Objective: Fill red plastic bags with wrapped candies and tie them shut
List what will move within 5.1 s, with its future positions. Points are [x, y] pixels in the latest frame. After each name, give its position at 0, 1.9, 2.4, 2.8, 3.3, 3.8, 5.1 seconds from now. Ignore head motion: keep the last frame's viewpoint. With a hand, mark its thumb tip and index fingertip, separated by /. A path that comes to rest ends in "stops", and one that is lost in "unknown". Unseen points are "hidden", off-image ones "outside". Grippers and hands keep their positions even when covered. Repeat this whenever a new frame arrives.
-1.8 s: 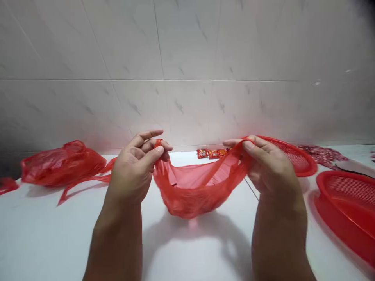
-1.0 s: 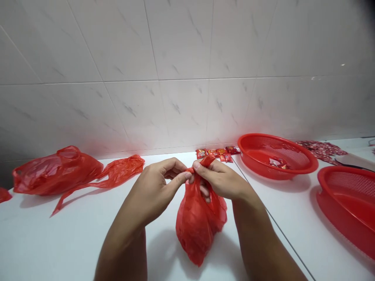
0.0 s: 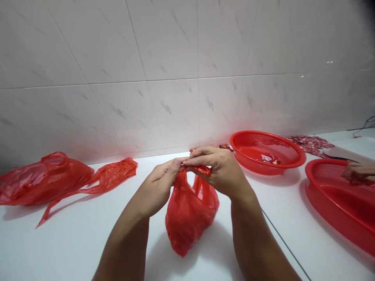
red plastic bag with candies: [190, 211] outside hidden hidden hidden hidden hidden
red plastic bag with long handles: [115, 174] [115, 174] [115, 174] [115, 174] [115, 174] [200, 198] [187, 201]
left hand: [185, 161]/[196, 165] outside unknown

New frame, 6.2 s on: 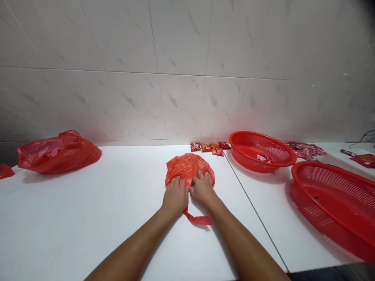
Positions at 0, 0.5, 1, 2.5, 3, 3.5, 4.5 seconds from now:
red plastic bag with long handles: [189, 170] [192, 170] [196, 171] [185, 194] [188, 199] [189, 196] [204, 204]
left hand: [185, 187]/[186, 182] [185, 191]/[178, 183] [170, 179]/[178, 184] [181, 209]/[182, 200] [184, 218]/[187, 187] [185, 214]/[188, 189] [192, 218]/[192, 192]
right hand: [190, 188]/[193, 184] [205, 173]/[206, 169] [216, 167]/[215, 167] [196, 189]/[198, 183] [193, 202]/[197, 184] [186, 202]/[192, 181] outside

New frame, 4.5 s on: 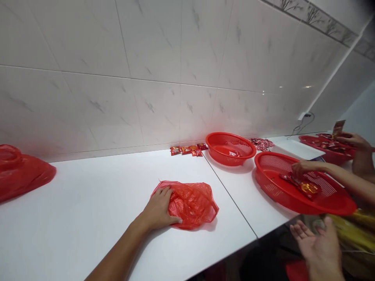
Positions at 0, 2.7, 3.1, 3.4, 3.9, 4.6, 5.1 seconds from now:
red plastic bag with long handles: [189, 204] [190, 204] [189, 205] [192, 202] [178, 194] [179, 190] [179, 186]
handful of wrapped candies: hidden hidden [269, 179] [228, 182] [180, 185] [179, 187] [175, 185]
left hand: [179, 221]/[176, 197] [179, 220]/[178, 190] [178, 222]/[178, 190] [182, 221]/[177, 189] [176, 211]/[173, 184] [149, 197]/[142, 203] [148, 161]/[149, 162]
right hand: [319, 218]/[313, 223] [256, 178]/[258, 174] [260, 164]/[260, 162] [224, 189]/[218, 183] [175, 194]/[180, 179] [204, 179]/[208, 178] [210, 164]/[207, 167]

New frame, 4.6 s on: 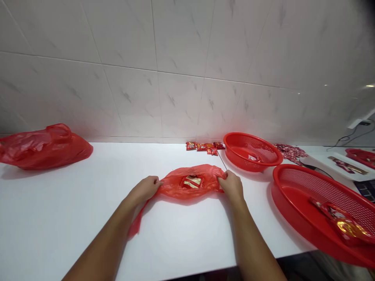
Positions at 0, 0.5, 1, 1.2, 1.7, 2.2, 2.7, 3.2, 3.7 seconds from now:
red plastic bag with long handles: [191, 185] [192, 181] [193, 188] [174, 193] [190, 186] [187, 179] [182, 174] [179, 179] [174, 173]
left hand: [163, 185]/[156, 190] [166, 151]/[166, 153] [171, 145]/[170, 151] [182, 152]/[184, 156] [187, 167]/[191, 164] [188, 150]/[190, 144] [181, 151]/[180, 154] [178, 155]/[178, 153] [172, 154]/[169, 156]
right hand: [218, 179]/[222, 178] [227, 164]/[223, 167] [184, 150]/[186, 144] [168, 174]/[172, 171] [189, 154]/[195, 174] [197, 161]/[193, 162] [188, 154]/[186, 163] [182, 154]/[184, 163] [181, 153]/[175, 160]

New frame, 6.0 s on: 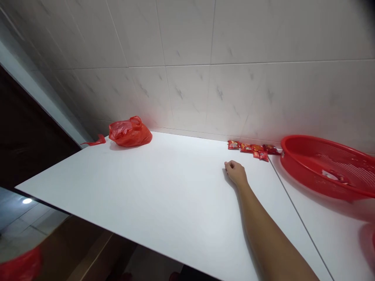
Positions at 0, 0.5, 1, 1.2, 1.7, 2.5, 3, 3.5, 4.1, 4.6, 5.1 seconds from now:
large stuffed red plastic bag: [129, 133] [129, 133] [144, 132] [166, 137] [199, 143] [195, 142] [173, 133] stops
crumpled red plastic bag: hidden hidden hidden hidden hidden [190, 131] [226, 165] [236, 161] [218, 167] [221, 172] [220, 160]
right hand: [226, 163]/[228, 169] [224, 164]/[226, 170] [223, 163]/[226, 168] [221, 165]/[223, 168] [223, 168]/[222, 167] [225, 167]/[225, 160] [236, 162]/[233, 155] unknown

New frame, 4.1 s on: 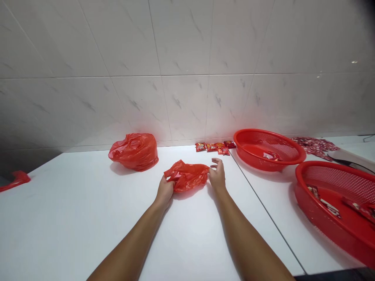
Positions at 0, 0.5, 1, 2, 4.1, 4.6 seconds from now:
crumpled red plastic bag: [189, 176] [191, 181] [188, 170] [180, 174] [177, 183] [190, 186]
left hand: [178, 182]/[176, 173] [184, 185]/[180, 177] [170, 170]/[171, 169] [188, 184]/[193, 180] [178, 191]/[170, 181] [182, 198]/[178, 198]
right hand: [207, 170]/[208, 160] [204, 167]/[202, 167] [213, 163]/[212, 158] [197, 171]/[199, 181] [186, 178]/[181, 177] [189, 191]/[193, 177]

